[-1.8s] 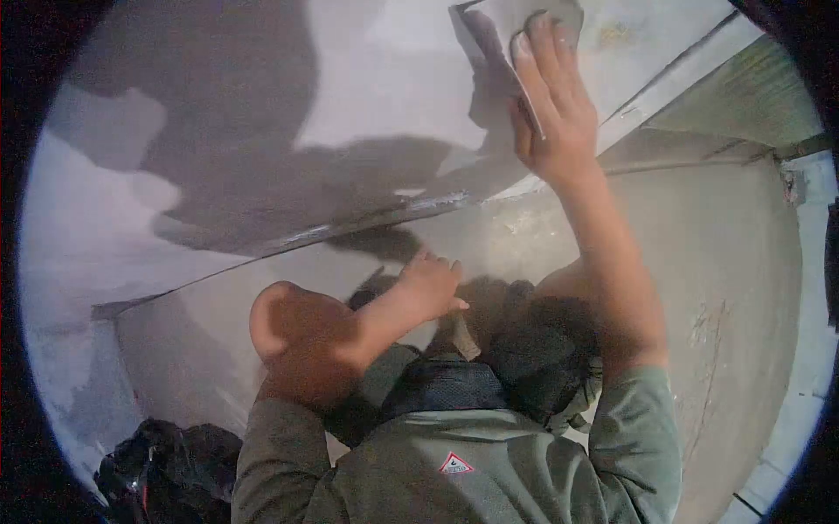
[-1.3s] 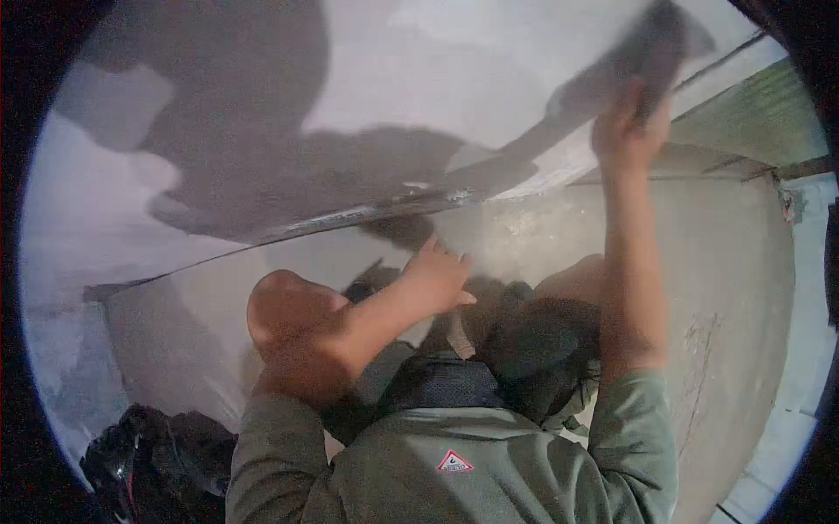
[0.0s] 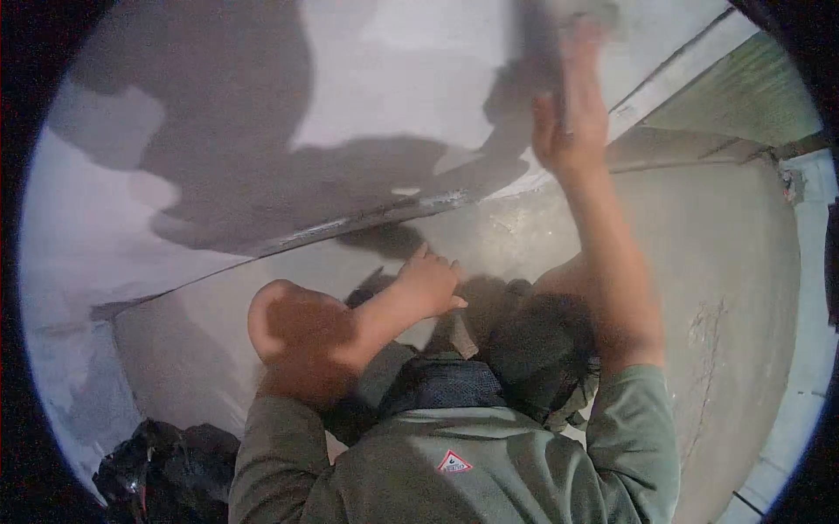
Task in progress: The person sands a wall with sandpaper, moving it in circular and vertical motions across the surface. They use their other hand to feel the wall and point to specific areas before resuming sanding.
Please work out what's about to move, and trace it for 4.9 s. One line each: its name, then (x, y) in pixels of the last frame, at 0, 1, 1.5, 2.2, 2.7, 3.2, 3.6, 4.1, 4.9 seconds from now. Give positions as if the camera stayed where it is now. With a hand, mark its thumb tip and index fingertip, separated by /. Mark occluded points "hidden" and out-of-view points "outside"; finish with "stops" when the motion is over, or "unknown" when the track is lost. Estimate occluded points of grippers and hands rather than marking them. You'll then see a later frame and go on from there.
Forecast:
folded gray sandpaper sheet: (574, 39) (629, 52) (659, 63) (651, 34) (573, 33) (615, 31) (608, 31) (478, 56) (535, 36)
left hand: (462, 306)/(450, 267) (460, 346)/(449, 312) (463, 327)/(453, 288) (465, 320)/(458, 278) unknown
right hand: (552, 79)/(593, 29) (456, 257)/(464, 253) (612, 100)/(647, 41) (589, 57)/(627, 17) (542, 75)/(564, 27) (557, 65)/(575, 15) (549, 66)/(573, 17) (487, 101)/(481, 51) (524, 92)/(515, 45)

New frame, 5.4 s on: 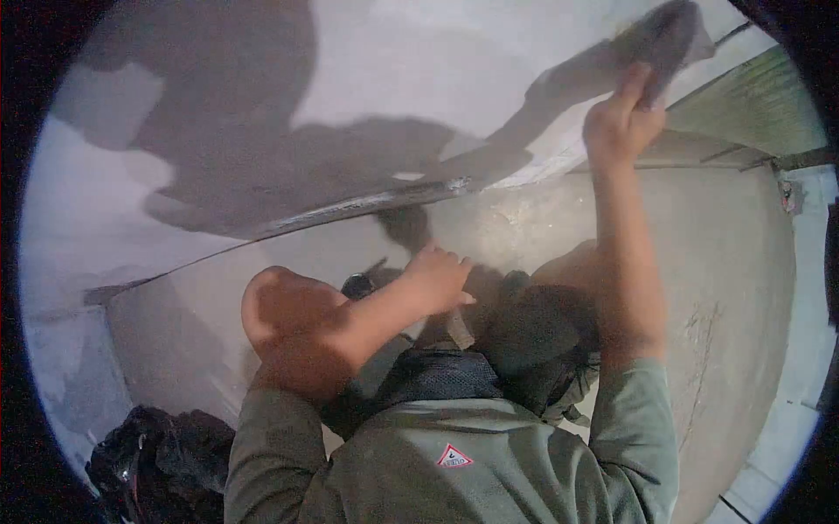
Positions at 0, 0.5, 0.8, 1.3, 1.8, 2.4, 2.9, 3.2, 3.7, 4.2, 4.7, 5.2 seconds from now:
folded gray sandpaper sheet: (671, 42) (620, 28) (639, 39) (668, 32) (629, 36) (652, 38) (612, 14) (628, 21) (654, 20) (560, 20) (565, 9) (574, 16)
right hand: (620, 65)/(629, 38) (591, 66)/(630, 29) (605, 68)/(611, 46) (616, 54)/(635, 24) (597, 67)/(630, 28) (610, 62)/(643, 36) (581, 59)/(610, 15) (591, 61)/(633, 26) (602, 54)/(647, 15) (529, 66)/(557, 13) (509, 69)/(526, 13) (547, 66)/(571, 16)

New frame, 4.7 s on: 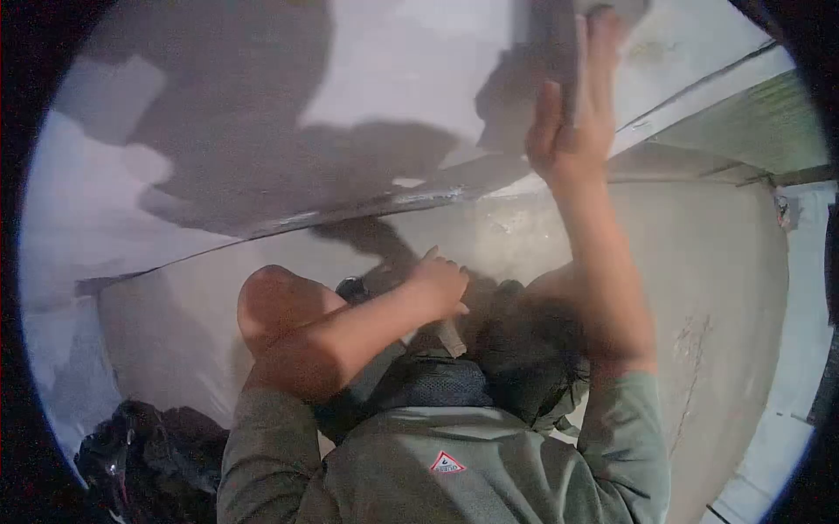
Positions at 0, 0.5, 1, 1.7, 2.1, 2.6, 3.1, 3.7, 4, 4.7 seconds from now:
folded gray sandpaper sheet: (587, 26) (595, 34) (612, 33) (714, 0) (688, 3) outside outside (714, 32) hidden hidden
left hand: (461, 314)/(453, 276) (463, 316)/(457, 277) (456, 315)/(454, 275) (457, 312)/(455, 272) (455, 308)/(451, 269) (449, 295)/(432, 245) (452, 314)/(436, 271) (461, 318)/(444, 276) stops
right hand: (524, 84)/(547, 27) (563, 84)/(593, 35) (582, 62)/(610, 11) (685, 13)/outside (619, 16)/outside outside (617, 34)/outside (645, 34)/(674, 1) unknown

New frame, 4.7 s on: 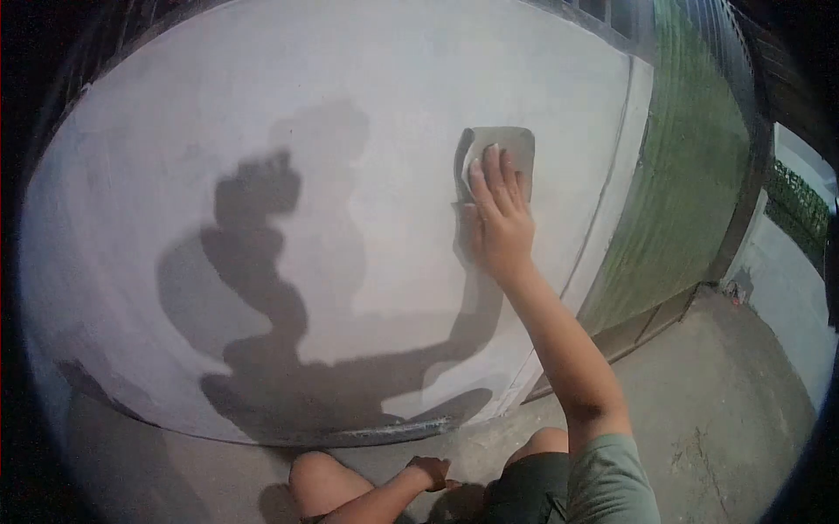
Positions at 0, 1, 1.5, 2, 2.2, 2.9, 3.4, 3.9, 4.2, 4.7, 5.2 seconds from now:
folded gray sandpaper sheet: (498, 164) (435, 213) (396, 262) (416, 212) (403, 205) (398, 203) (368, 257) (437, 207) (428, 229) (400, 291) (518, 275)
right hand: (465, 212)/(462, 179) (428, 272)/(414, 238) (417, 299)/(402, 260) (405, 261)/(403, 220) (387, 265)/(382, 208) (383, 259)/(368, 218) (386, 291)/(364, 262) (412, 263)/(404, 224) (410, 286)/(402, 248) (411, 328)/(398, 300) (488, 307)/(498, 278)

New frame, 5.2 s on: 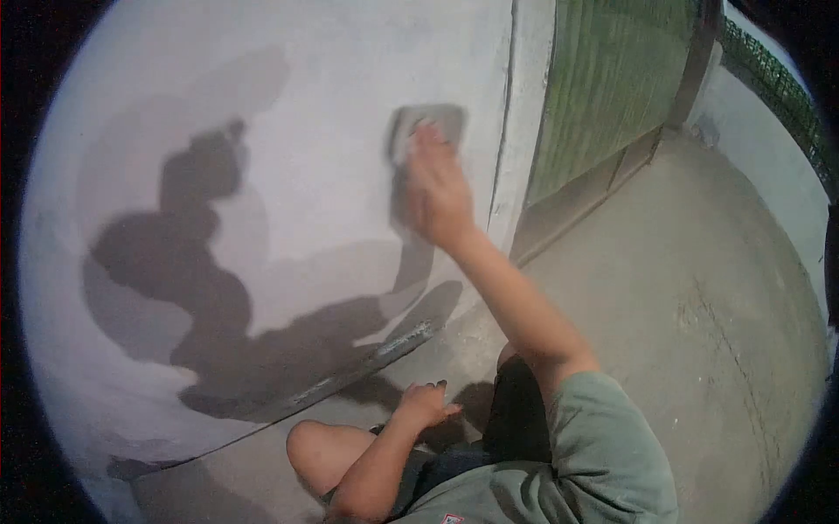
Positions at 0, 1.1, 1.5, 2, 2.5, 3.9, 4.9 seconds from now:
folded gray sandpaper sheet: (429, 138) (522, 145) (518, 159) (530, 158) (509, 149) (474, 165) (434, 162)
right hand: (404, 192)/(401, 150) (506, 174)/(517, 151) (496, 177)/(509, 154) (506, 173)/(517, 150) (482, 179)/(492, 149) (449, 188)/(452, 155) (408, 219)/(403, 188)

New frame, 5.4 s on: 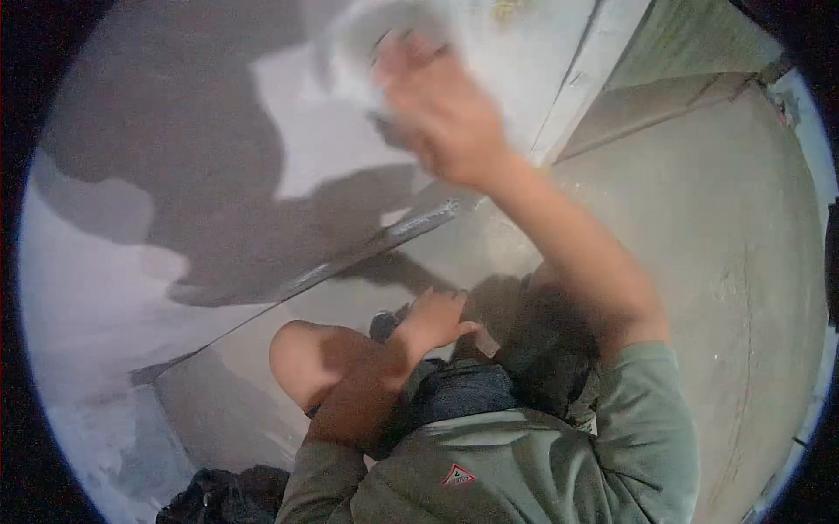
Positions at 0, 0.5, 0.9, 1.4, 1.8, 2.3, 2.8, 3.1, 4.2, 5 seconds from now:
folded gray sandpaper sheet: (383, 50) (366, 54) (377, 75) (378, 67) (424, 58) (369, 93) (434, 61) (415, 64) (372, 99) (338, 104)
right hand: (413, 105)/(391, 58) (389, 134)/(361, 88) (399, 133)/(368, 89) (411, 111)/(384, 62) (414, 99)/(403, 46) (400, 131)/(381, 88) (418, 83)/(410, 28) (404, 111)/(388, 62) (411, 114)/(398, 67) (386, 122)/(364, 76)

